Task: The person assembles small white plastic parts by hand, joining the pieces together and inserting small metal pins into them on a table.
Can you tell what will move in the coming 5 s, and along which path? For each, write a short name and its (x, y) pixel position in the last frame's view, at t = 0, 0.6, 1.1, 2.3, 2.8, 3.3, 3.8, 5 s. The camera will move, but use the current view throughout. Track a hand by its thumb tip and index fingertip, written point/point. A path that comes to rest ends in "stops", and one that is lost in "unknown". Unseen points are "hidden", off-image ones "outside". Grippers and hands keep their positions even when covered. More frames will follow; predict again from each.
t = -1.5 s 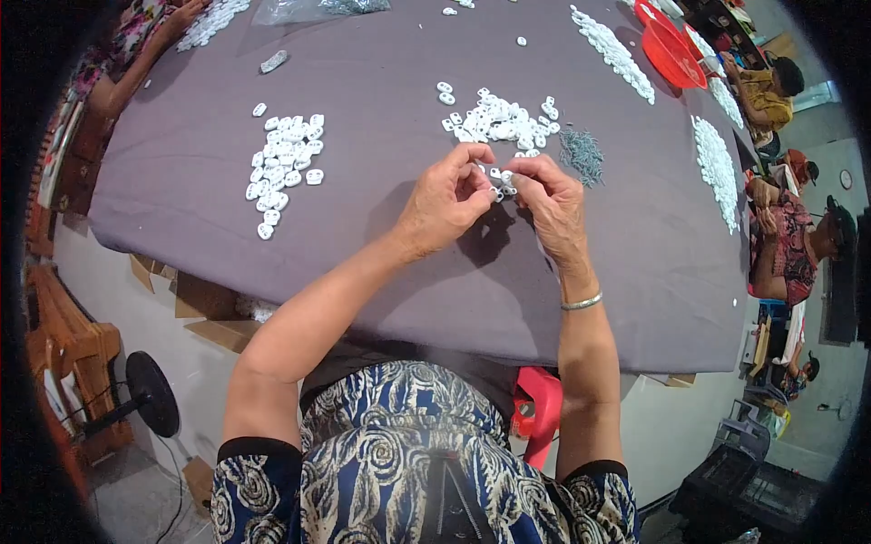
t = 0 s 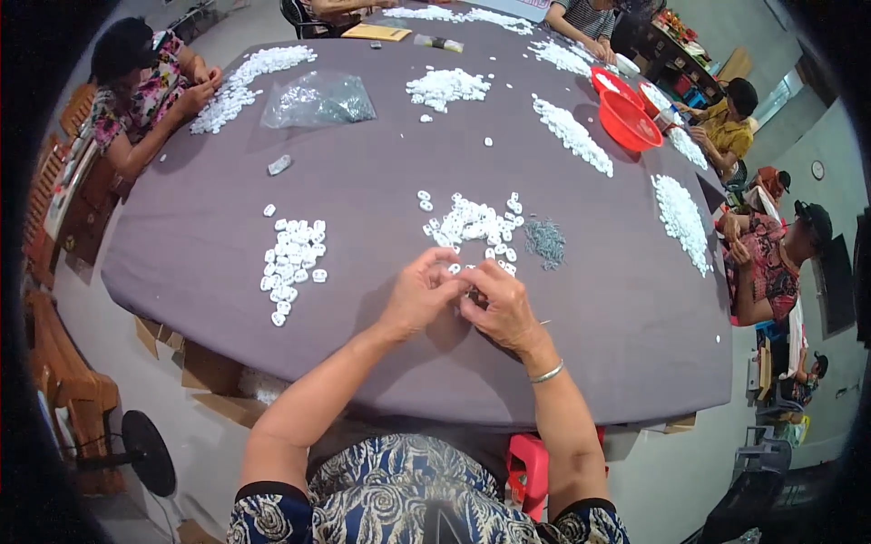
white oval plastic base: (463, 276) (460, 272) (462, 288) (453, 270) (468, 276) (403, 273) (397, 282) (450, 285)
left hand: (466, 281)/(461, 259) (460, 282)/(466, 265) (477, 289)/(488, 263) (437, 255)/(455, 256) (462, 270)/(463, 265) (401, 265)/(407, 262) (389, 282)/(394, 273) (442, 294)/(444, 282)
right hand: (465, 296)/(462, 274) (458, 298)/(467, 287) (460, 297)/(460, 296) (444, 285)/(460, 279) (460, 283)/(475, 276) (512, 241)/(515, 248) (506, 247)/(511, 250) (506, 261)/(508, 258)

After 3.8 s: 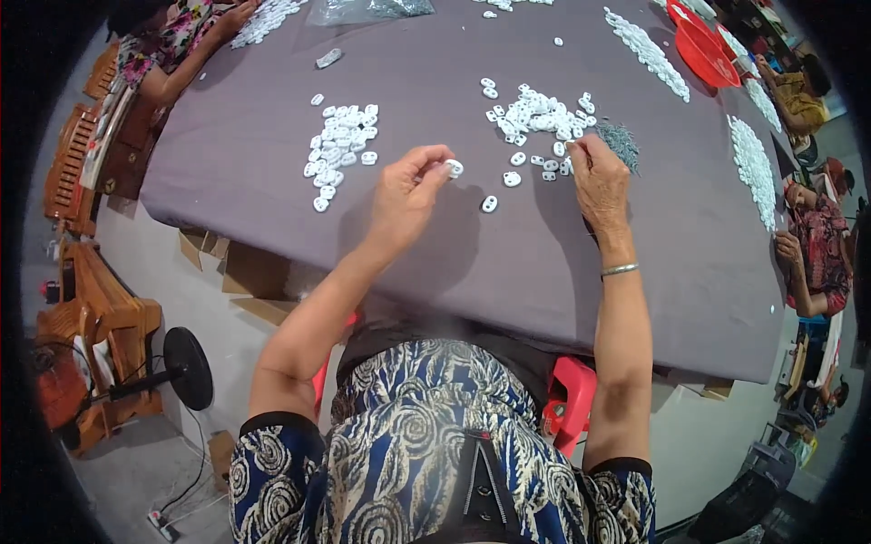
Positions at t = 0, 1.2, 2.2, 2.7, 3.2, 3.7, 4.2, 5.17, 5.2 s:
white oval plastic base: (453, 169) (511, 178) (519, 173) (522, 174) (518, 173) hidden hidden (512, 171) (511, 170)
left hand: (445, 167)/(450, 159) (502, 187)/(505, 174) (517, 182)/(520, 147) (516, 174)/(519, 142) (513, 167)/(517, 142) (491, 135)/(498, 124) (470, 118)/(484, 118) (512, 157)/(522, 161) (510, 156)/(520, 160)
right hand: (574, 146)/(580, 150) (573, 162)/(576, 160) (538, 168)/(540, 169) (531, 170)/(530, 173) (524, 172)/(527, 176) (521, 171)/(522, 165) (483, 219)/(481, 204) (524, 171)/(522, 160) (522, 172)/(520, 161)

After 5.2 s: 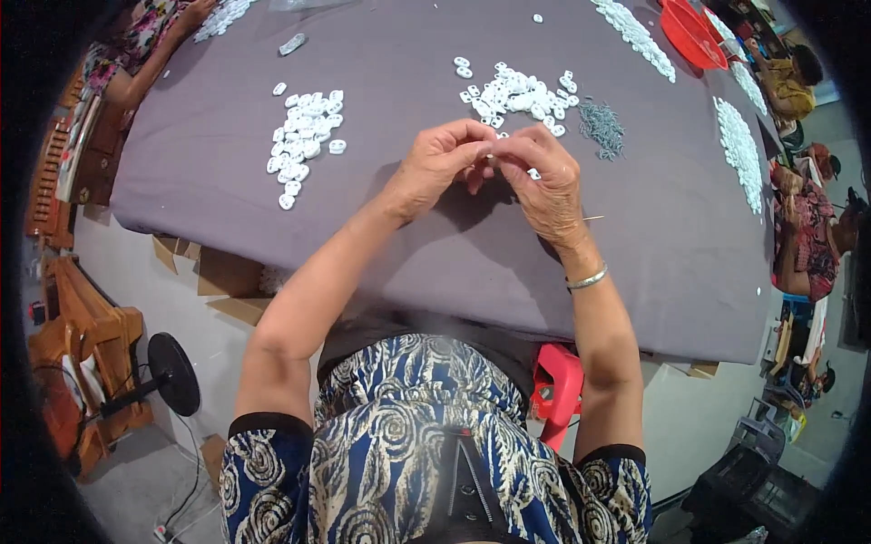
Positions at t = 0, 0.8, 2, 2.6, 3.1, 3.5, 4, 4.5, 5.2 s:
white oval plastic base: (490, 156) (501, 151) (498, 158) (502, 158) (503, 161) (503, 162) (502, 164) (497, 162) (477, 137)
left hand: (489, 142)/(500, 145) (493, 152)/(500, 141) (496, 161)/(500, 143) (500, 160)/(504, 143) (498, 165)/(505, 142) (498, 166)/(505, 143) (496, 166)/(502, 143) (492, 163)/(495, 136) (474, 138)/(466, 113)
right hand: (503, 158)/(501, 147) (509, 155)/(509, 156) (569, 129)/(571, 125) (528, 143)/(519, 141) (511, 147)/(505, 151) (511, 148)/(508, 155) (510, 153)/(515, 154) (506, 153)/(516, 157) (522, 174)/(526, 167)

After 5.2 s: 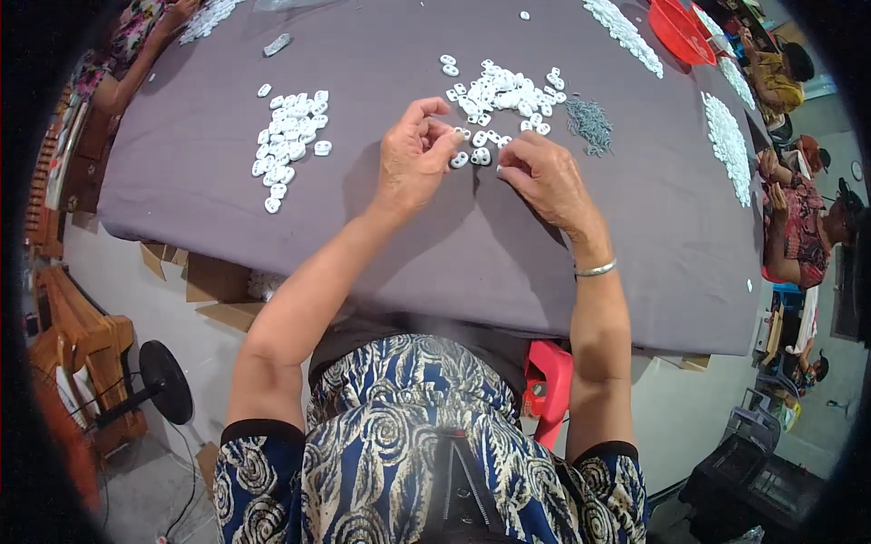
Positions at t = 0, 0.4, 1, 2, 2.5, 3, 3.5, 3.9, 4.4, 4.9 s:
white oval plastic base: (461, 133) (467, 136) (468, 136) (466, 138) (466, 139) (472, 150) (502, 156) (495, 145) (499, 157) (501, 157)
white oval plastic cover: (502, 171) (502, 171) (502, 171) (526, 169) (515, 182) (507, 199) (522, 142) (519, 124) (510, 137) (507, 139)
left hand: (459, 134)/(450, 110) (466, 139)/(456, 114) (467, 140)/(459, 114) (468, 141)/(461, 116) (467, 141)/(462, 118) (472, 153)/(469, 133) (502, 159)/(495, 129) (496, 149)/(490, 120) (497, 159)/(493, 128) (498, 157)/(494, 128)
right hand: (508, 170)/(512, 163) (506, 162)/(507, 156) (531, 150)/(531, 145) (534, 174)/(543, 169) (528, 175)/(537, 172) (514, 196)/(518, 186) (525, 141)/(524, 137) (526, 128)/(520, 124) (520, 137)/(515, 134) (519, 139)/(515, 134)

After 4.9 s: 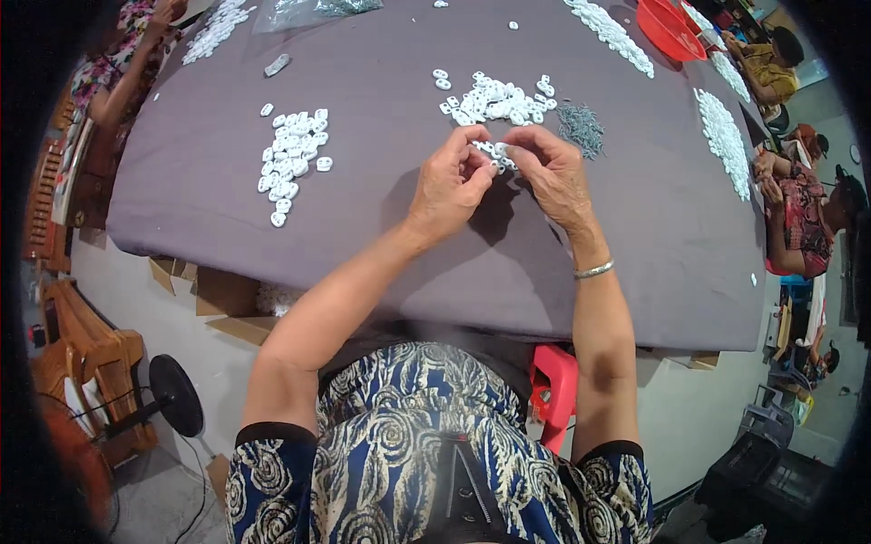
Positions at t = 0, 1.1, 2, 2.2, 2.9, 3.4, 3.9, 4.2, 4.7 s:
left hand: (493, 167)/(488, 139) (492, 166)/(486, 135) (497, 171)/(493, 141) (496, 171)/(493, 141) (494, 172)/(493, 137) (494, 173)/(493, 138) (490, 169)/(487, 141) (485, 160)/(480, 135) (476, 151)/(483, 137)
right hand: (512, 148)/(508, 143) (526, 161)/(514, 150) (519, 148)/(514, 144) (519, 149)/(513, 146) (515, 150)/(509, 145) (509, 156)/(507, 150) (502, 161)/(499, 155) (492, 166)/(495, 148) (492, 171)/(497, 149)

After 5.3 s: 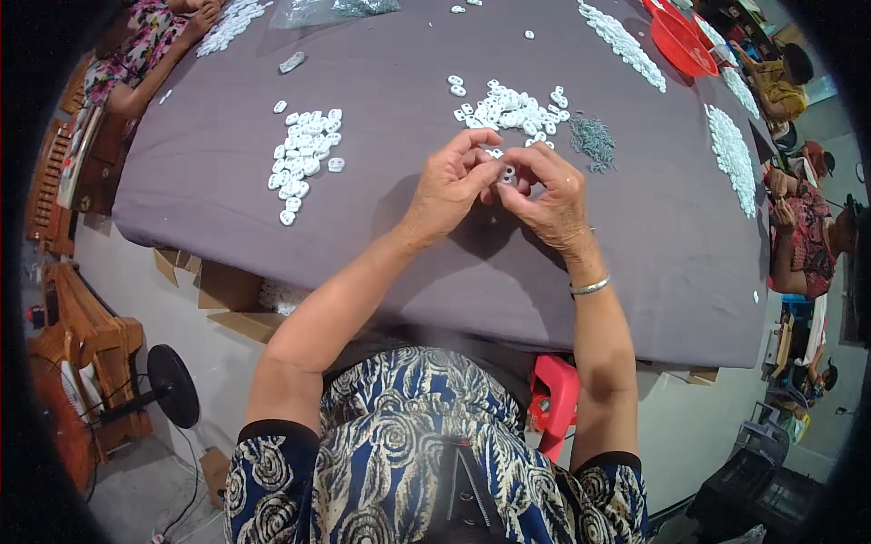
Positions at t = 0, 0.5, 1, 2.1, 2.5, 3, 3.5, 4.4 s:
white oval plastic base: (505, 174) (501, 182) hidden hidden (483, 168) (475, 180) (297, 166) hidden
white oval plastic piece: hidden hidden hidden hidden hidden hidden (463, 175) (502, 176)
left hand: (496, 164)/(501, 143) (497, 170)/(501, 148) (492, 164)/(510, 147) (466, 137)/(486, 157) (455, 143)/(480, 149) (461, 170)/(466, 166) (316, 157)/(314, 140) (502, 175)/(505, 147)
right hand: (504, 181)/(507, 159) (492, 189)/(506, 177) (481, 188)/(492, 182) (459, 186)/(463, 173) (468, 178)/(487, 168) (465, 189)/(484, 180) (532, 162)/(533, 155) (518, 161)/(518, 161)

